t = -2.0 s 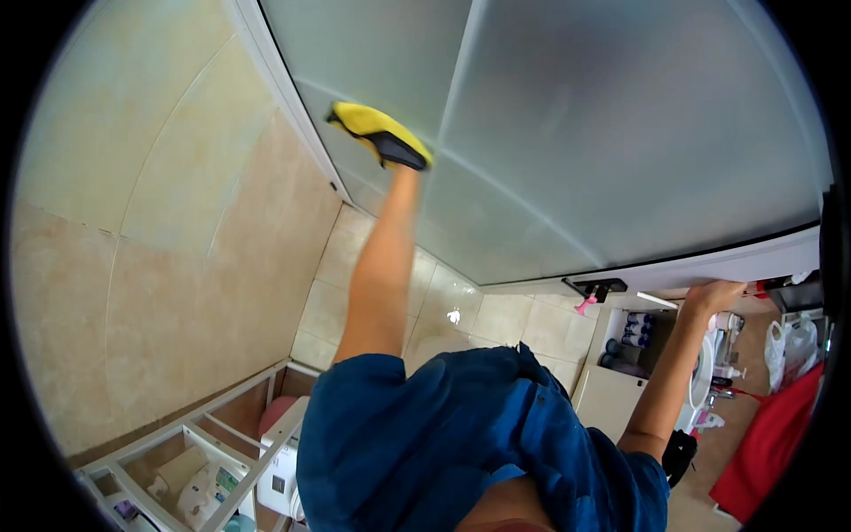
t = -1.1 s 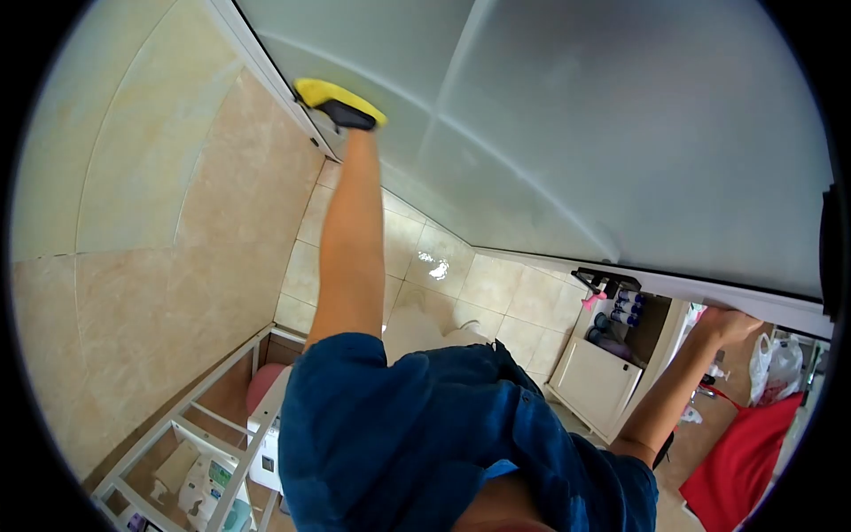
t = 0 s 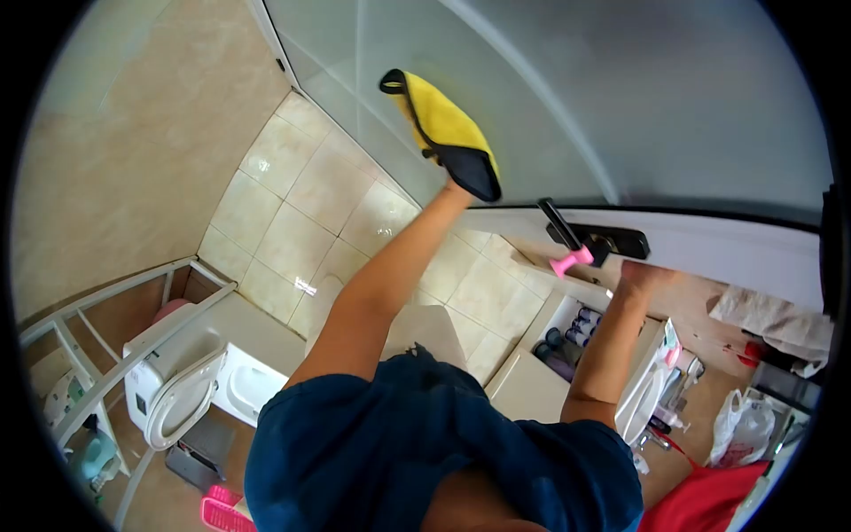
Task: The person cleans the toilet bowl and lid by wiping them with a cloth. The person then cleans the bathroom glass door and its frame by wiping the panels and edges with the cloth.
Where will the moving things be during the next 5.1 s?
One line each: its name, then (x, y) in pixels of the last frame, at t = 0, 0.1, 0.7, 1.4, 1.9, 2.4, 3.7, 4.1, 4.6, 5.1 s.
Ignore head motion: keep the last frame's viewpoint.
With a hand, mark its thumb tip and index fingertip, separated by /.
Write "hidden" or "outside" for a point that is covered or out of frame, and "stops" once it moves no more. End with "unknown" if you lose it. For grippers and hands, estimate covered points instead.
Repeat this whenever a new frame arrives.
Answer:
yellow and black cleaning cloth: (445, 130) (482, 143) (453, 150) (519, 158) (480, 188) (452, 133) (370, 109) (467, 184) (479, 188) (425, 130)
frosted glass door with white frame and black handle: (558, 100) (538, 99) (458, 107) (442, 119) (443, 100) (444, 90) (430, 121) (415, 144) (411, 145) (436, 109)
left hand: (456, 133)/(476, 121) (484, 152)/(505, 140) (467, 164)/(468, 152) (549, 185)/(557, 163) (491, 212)/(500, 206) (470, 154)/(472, 131) (381, 105)/(355, 98) (466, 206)/(482, 206) (488, 209)/(500, 209) (436, 148)/(443, 136)
right hand: (685, 249)/(680, 216) (689, 250)/(683, 216) (716, 238)/(713, 203) (702, 223)/(680, 198) (585, 231)/(583, 194) (571, 216)/(569, 190) (560, 228)/(578, 213) (563, 223)/(552, 212) (557, 221)/(557, 208) (460, 159)/(460, 145)

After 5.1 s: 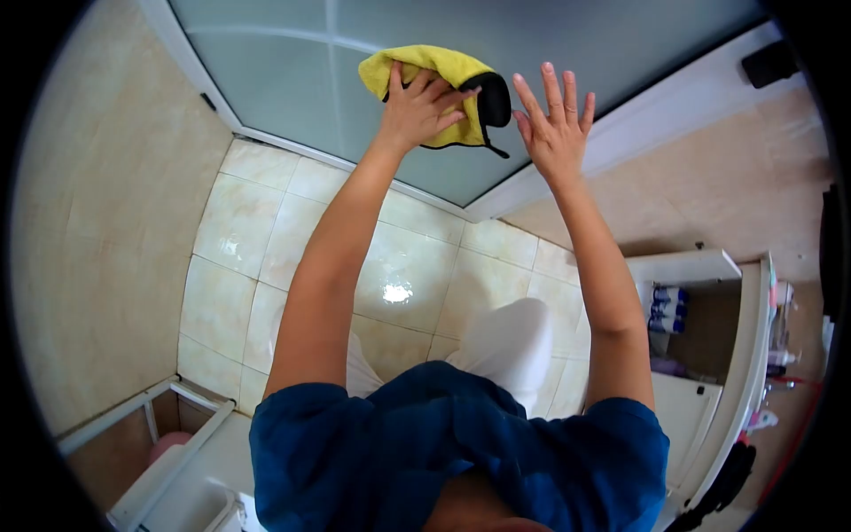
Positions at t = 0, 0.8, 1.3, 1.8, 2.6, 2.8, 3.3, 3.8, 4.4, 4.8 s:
yellow and black cleaning cloth: (436, 88) (263, 38) (370, 128) (272, 115) (410, 96) (432, 101) (509, 138) (730, 150) (629, 134) (622, 149)
frosted glass door with white frame and black handle: (445, 47) outside stops
left hand: (463, 114)/(470, 89) (284, 25)/(237, 31) (346, 129)/(342, 116) (265, 91)/(260, 92) (449, 98)/(432, 83) (461, 123)/(456, 92) (520, 127)/(523, 108) (556, 16)/outside unknown
right hand: (515, 113)/(515, 79) (499, 85)/(510, 52) (495, 84)/(510, 50) (496, 84)/(514, 50) (499, 81)/(515, 53) (498, 82)/(506, 52) (517, 127)/(516, 104) (735, 144)/(738, 123) (608, 111)/(634, 103) (604, 122)/(629, 110)

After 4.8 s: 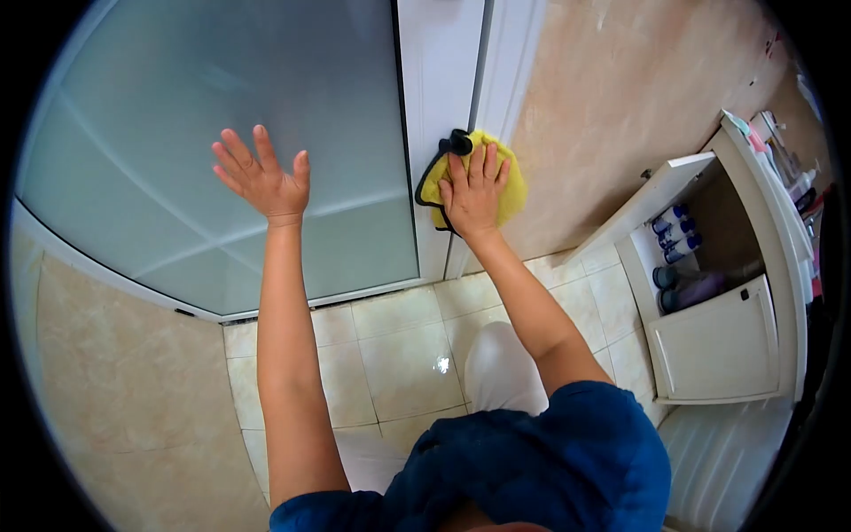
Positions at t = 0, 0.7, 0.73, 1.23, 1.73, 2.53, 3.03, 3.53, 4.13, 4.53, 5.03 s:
yellow and black cleaning cloth: (472, 180) (475, 163) (475, 179) (424, 96) (435, 258) (395, 278) (446, 264) (501, 67) (417, 71) outside outside
right hand: (440, 169)/(450, 139) (443, 161)/(456, 129) (441, 172)/(454, 141) (367, 83)/(381, 28) (416, 275)/(401, 262) (378, 272)/(372, 287) (431, 273)/(421, 265) (460, 59)/(456, 21) (378, 94)/(348, 67) outside outside

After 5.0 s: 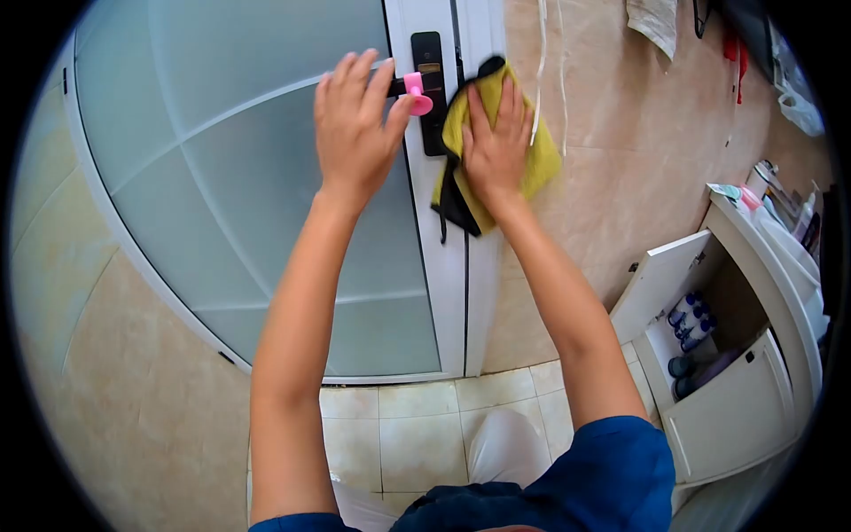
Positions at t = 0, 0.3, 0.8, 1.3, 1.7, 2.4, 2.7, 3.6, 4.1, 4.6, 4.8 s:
yellow and black cleaning cloth: (493, 149) (494, 175) (498, 111) (502, 257) (505, 225) (461, 351) (463, 387) (503, 194) (478, 294) (409, 427) (394, 479)
frosted glass door with white frame and black handle: (266, 186) (266, 186) (301, 166) (319, 185) (363, 234) (325, 297) (345, 306) (318, 211) (287, 264) (192, 350) (154, 385)
left hand: (408, 94)/(389, 67) (446, 93)/(395, 100) (431, 87)/(408, 98) (426, 86)/(405, 108) (406, 99)/(395, 128) (283, 169)/(317, 175) (323, 146)/(345, 163) (382, 128)/(367, 166) (220, 231)/(281, 205) unknown
right hand: (462, 129)/(469, 91) (463, 162)/(468, 126) (467, 83)/(474, 49) (473, 247)/(470, 225) (481, 218)/(474, 206) (453, 383)/(463, 353) (458, 405)/(463, 384) (511, 190)/(498, 130) (466, 283)/(425, 234) (413, 436)/(337, 405) (414, 506)/(346, 485)

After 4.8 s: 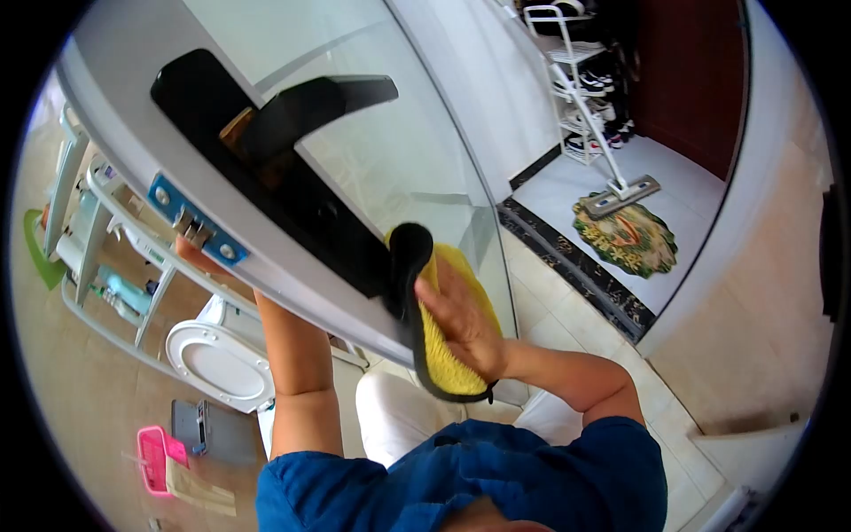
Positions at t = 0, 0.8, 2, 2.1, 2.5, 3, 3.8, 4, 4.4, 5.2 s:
yellow and black cleaning cloth: (441, 314) (327, 240) (227, 254) (243, 270) (341, 323) (388, 283) (434, 290) (377, 274) (397, 254) (412, 287)
frosted glass door with white frame and black handle: (366, 153) (278, 210) (278, 254) (285, 260) (296, 272) (297, 276) (313, 278) (311, 272) (313, 273) (312, 297)
left hand: (178, 235)/(192, 185) (167, 262)/(187, 231) (184, 297)/(200, 279) (185, 297)/(201, 279) (187, 294)/(194, 278) (190, 294)/(191, 280) (205, 300)/(207, 293) (244, 320)/(241, 311) (249, 320)/(239, 316) (254, 322)/(240, 316)
right hand: (431, 349)/(405, 280) (310, 262)/(287, 235) (198, 261)/(182, 235) (218, 280)/(201, 257) (330, 345)/(315, 344) (387, 258)/(403, 245) (448, 266)/(442, 274) (382, 275)/(377, 269) (390, 258)/(398, 241) (407, 277)/(420, 272)

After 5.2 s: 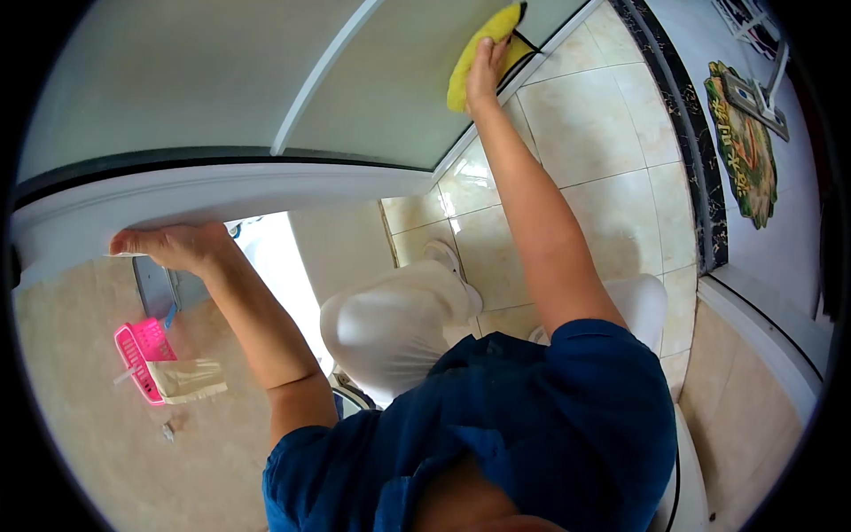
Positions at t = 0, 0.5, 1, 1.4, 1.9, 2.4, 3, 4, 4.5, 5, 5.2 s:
yellow and black cleaning cloth: (487, 56) (363, 165) (416, 195) (457, 149) (488, 97) (466, 62) outside hidden hidden outside outside
frosted glass door with white frame and black handle: (259, 86) (258, 109) (279, 103) (284, 81) (288, 68) (266, 42) outside hidden outside outside outside
left hand: (115, 258)/(116, 200) (122, 266)/(122, 196) (132, 264)/(123, 196) (130, 254)/(122, 188) (128, 246)/(126, 195) (132, 235)/(141, 181) (139, 200)/(155, 166) (127, 215)/(162, 176) (139, 195)/(172, 167) (144, 179)/(172, 146) (132, 185)/(160, 138)
right hand: (487, 38)/(505, 33) (336, 201)/(355, 157) (424, 186)/(424, 185) (473, 127)/(458, 125) (493, 87)/(491, 88) (464, 49)/(475, 52) outside (62, 190)/(30, 202) unknown

